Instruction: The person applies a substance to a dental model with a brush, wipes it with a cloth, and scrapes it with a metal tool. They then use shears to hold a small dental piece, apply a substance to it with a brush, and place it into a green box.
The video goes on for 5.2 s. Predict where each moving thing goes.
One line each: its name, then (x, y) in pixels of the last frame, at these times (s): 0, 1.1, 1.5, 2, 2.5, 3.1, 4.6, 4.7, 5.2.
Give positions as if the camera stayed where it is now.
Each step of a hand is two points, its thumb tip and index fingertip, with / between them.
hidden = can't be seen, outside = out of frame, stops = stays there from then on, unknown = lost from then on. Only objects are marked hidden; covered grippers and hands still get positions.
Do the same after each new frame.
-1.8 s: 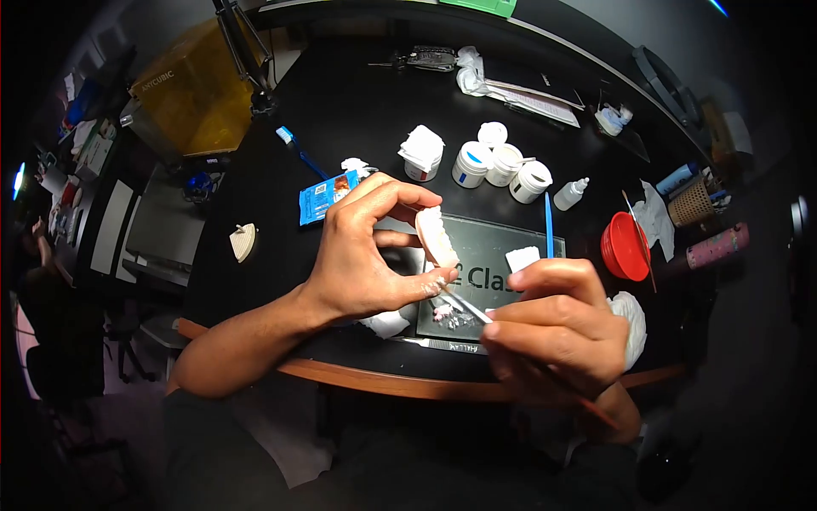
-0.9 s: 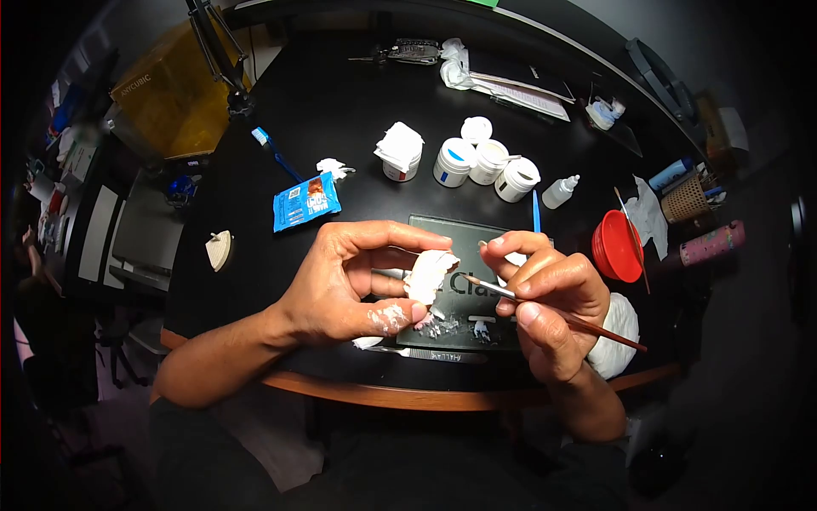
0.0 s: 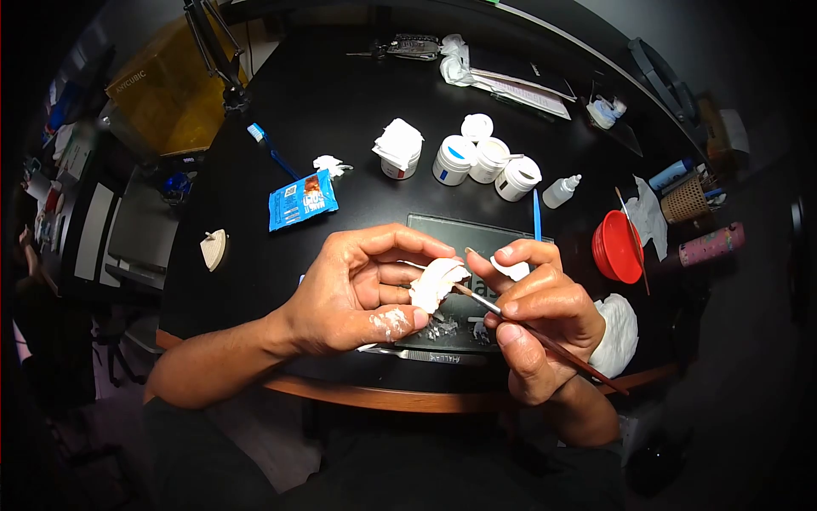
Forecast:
pale pink dental model with white teeth: (437, 284) (423, 264) (416, 270) (416, 273) (426, 268) (439, 297) (440, 302) stops
fine brush with red-brown handle: (541, 337) (540, 336) (532, 351) (531, 355) (546, 338) (549, 330) (544, 333) (545, 333) (549, 321)
left hand: (425, 318)/(449, 253) (434, 322)/(430, 219) (436, 316)/(403, 236) (435, 310)/(400, 241) (436, 318)/(430, 221) (427, 342)/(461, 260) (425, 344)/(460, 267) stops
right hand: (497, 325)/(506, 314) (490, 317)/(503, 304) (481, 328)/(500, 326) (479, 330)/(500, 330) (495, 326)/(511, 319) (497, 328)/(514, 326) (491, 333)/(502, 331) (492, 334)/(505, 330) (494, 318)/(513, 315)

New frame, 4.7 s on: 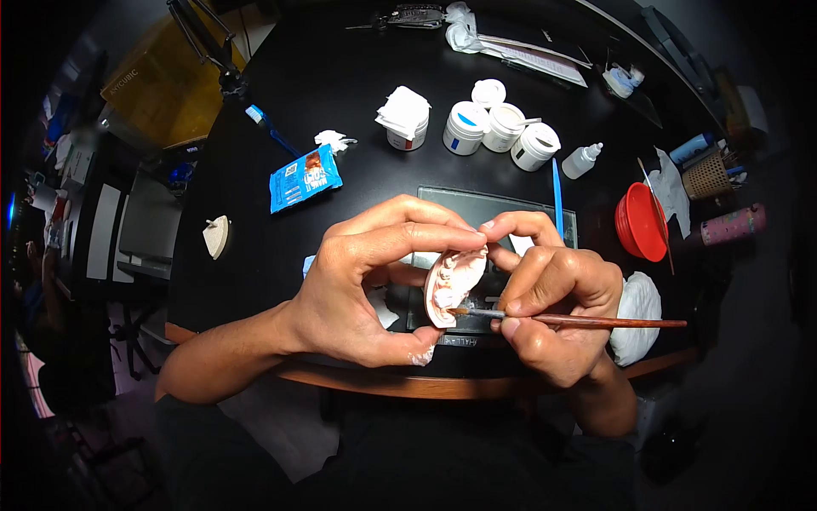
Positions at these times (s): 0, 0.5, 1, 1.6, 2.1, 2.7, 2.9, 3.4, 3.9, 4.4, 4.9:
pale pink dental model with white teeth: (453, 284) (455, 289) (449, 297) (443, 304) (442, 304) (443, 303) (442, 302) (442, 303) (442, 303) (447, 297) (449, 292)
fine brush with red-brown handle: (569, 319) (574, 306) (576, 304) (572, 307) (567, 309) (568, 309) (568, 310) (569, 309) (567, 310) (572, 301) (577, 294)
left hand: (437, 330)/(475, 244) (440, 336)/(478, 250) (435, 337)/(478, 261) (432, 345)/(480, 270) (431, 344)/(480, 271) (430, 343)/(480, 270) (430, 343)/(478, 268) (432, 343)/(478, 269) (431, 342)/(473, 270) (437, 346)/(461, 263) (433, 346)/(469, 256)
right hand: (511, 319)/(526, 316) (513, 301)/(534, 299) (517, 299)/(534, 303) (513, 310)/(522, 302) (510, 315)/(520, 304) (514, 311)/(525, 307) (512, 307)/(525, 309) (511, 304)/(523, 307) (511, 309)/(527, 308) (512, 303)/(529, 299) (528, 286)/(538, 285)

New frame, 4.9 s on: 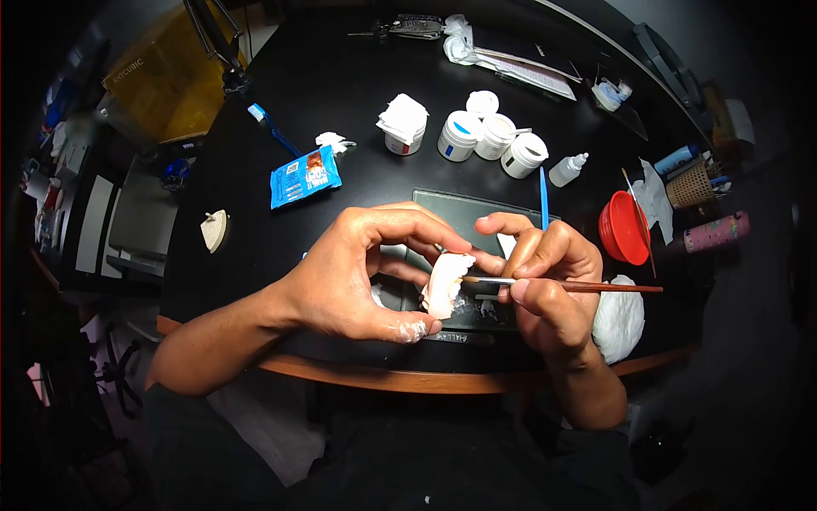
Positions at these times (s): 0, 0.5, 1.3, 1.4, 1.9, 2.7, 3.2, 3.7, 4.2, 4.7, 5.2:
fine brush with red-brown handle: (564, 285) (562, 280) (556, 277) (556, 277) (557, 284) (558, 291) (672, 264) (677, 262) (667, 354) (572, 315) (557, 317)
left hand: (430, 335)/(464, 252) (441, 311)/(455, 241) (433, 305)/(450, 253) (434, 305)/(450, 253) (433, 305)/(452, 251) (434, 308)/(450, 252) (429, 308)/(445, 250) (431, 315)/(449, 245) (434, 314)/(452, 243) (433, 313)/(461, 241) (427, 321)/(461, 245)
right hand: (519, 278)/(528, 277) (516, 271)/(527, 266) (515, 266)/(522, 269) (516, 265)/(524, 268) (507, 274)/(522, 278) (503, 284)/(520, 283) (648, 224)/(659, 221) (653, 242)/(656, 238) (648, 335)/(652, 334) (523, 301)/(525, 291) (509, 300)/(516, 300)

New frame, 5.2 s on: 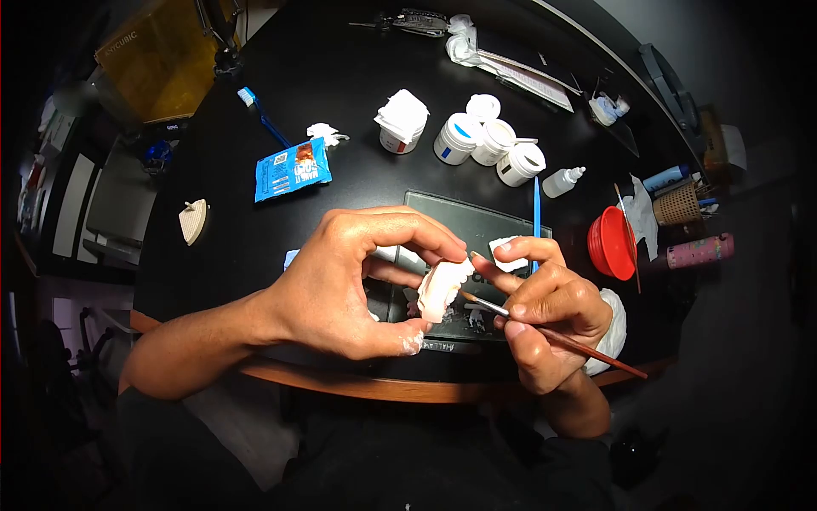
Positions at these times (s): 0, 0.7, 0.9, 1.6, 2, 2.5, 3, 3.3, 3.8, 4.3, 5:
pale pink dental model with white teeth: (442, 289) (442, 291) (442, 293) (442, 292) (441, 292) (444, 291) (441, 290) (439, 288) (440, 261) (385, 151) (342, 122)
fine brush with red-brown handle: (555, 335) (554, 334) (554, 334) (547, 344) (546, 347) (556, 331) (555, 331) (546, 344) (619, 327) (556, 350) (560, 348)
left hand: (422, 333)/(462, 256) (420, 335)/(460, 259) (420, 335)/(459, 259) (421, 334)/(459, 260) (420, 333)/(458, 260) (425, 328)/(454, 263) (420, 325)/(456, 264) (417, 321)/(453, 261) (429, 320)/(464, 217) (391, 210)/(396, 112) (356, 168)/(350, 77)
right hand: (507, 315)/(516, 316) (503, 316)/(512, 315) (502, 316)/(511, 316) (500, 325)/(508, 324) (500, 330)/(506, 327) (508, 315)/(519, 312) (505, 313)/(517, 310) (501, 325)/(508, 321) (597, 301)/(610, 296) (563, 331)/(561, 308) (494, 348)/(473, 337)

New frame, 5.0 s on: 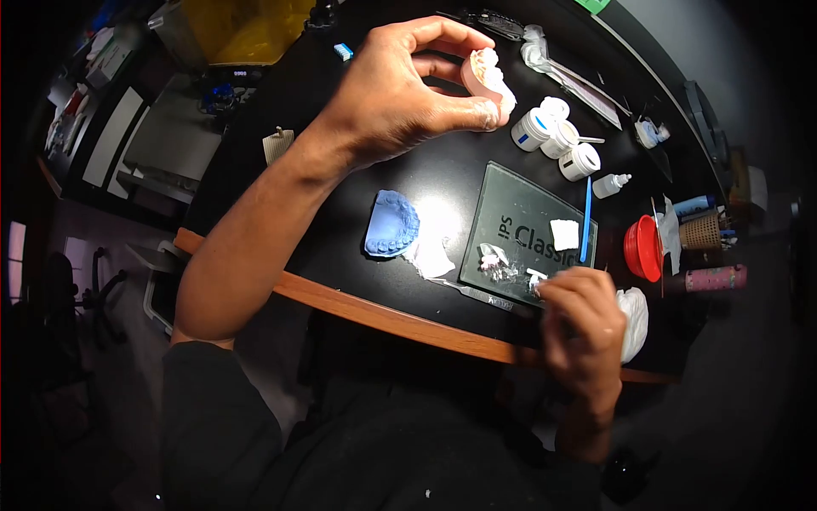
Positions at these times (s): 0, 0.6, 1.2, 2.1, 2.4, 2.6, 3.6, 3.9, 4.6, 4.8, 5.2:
pale pink dental model with white teeth: (486, 83) (491, 83) (487, 131) (415, 239) (411, 239) (411, 238) (403, 241) (425, 245) (440, 261) stops
blue dental model: (391, 224) (390, 183) (403, 171) stops
metal scalpel: (480, 295) (479, 294) (479, 293) (470, 298) (468, 310) (467, 309) (459, 301) stops
small folded white tissue square: (564, 234) (564, 234) (564, 234) (564, 234) (564, 234) (564, 234) (564, 234) (562, 231) (471, 245) (457, 250) (467, 260)
left hand: (496, 118)/(493, 52) (503, 117)/(499, 48) (493, 188)/(499, 90) (425, 270)/(422, 203) (421, 269)/(420, 204) (421, 270)/(417, 200) (412, 281)/(406, 202) (437, 275)/(428, 203) (451, 291)/(441, 220) stops
right hand: (557, 304)/(545, 289) (409, 222)/(412, 216) (528, 325)/(535, 312) (506, 330)/(518, 326) (504, 333)/(517, 330) (505, 332)/(514, 329) (497, 337)/(497, 325) (574, 245)/(582, 244) (500, 257)/(485, 257) (487, 262)/(475, 258) (496, 265)/(485, 249)

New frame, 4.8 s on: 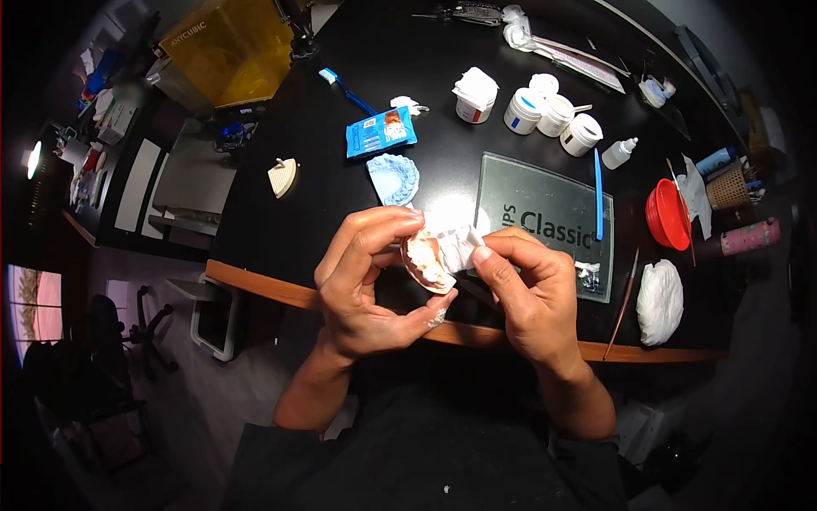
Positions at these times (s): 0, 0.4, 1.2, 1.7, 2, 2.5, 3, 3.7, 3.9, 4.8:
small folded white tissue square: (458, 247) (469, 255) (464, 263) (458, 263) (455, 262) (456, 255) (455, 264) (450, 268) (450, 268) (441, 266)
left hand: (450, 287)/(420, 220) (448, 289)/(420, 219) (444, 289)/(435, 223) (442, 289)/(437, 223) (442, 290)/(438, 224) (447, 294)/(438, 226) (447, 292)/(441, 226) (446, 292)/(441, 226) (447, 292)/(441, 226) (435, 287)/(427, 211)
right hand: (477, 255)/(467, 253) (489, 256)/(473, 242) (463, 268)/(470, 226) (461, 268)/(465, 222) (462, 266)/(464, 219) (459, 256)/(460, 213) (462, 265)/(465, 214) (459, 268)/(459, 221) (458, 274)/(458, 224) (456, 271)/(466, 210)

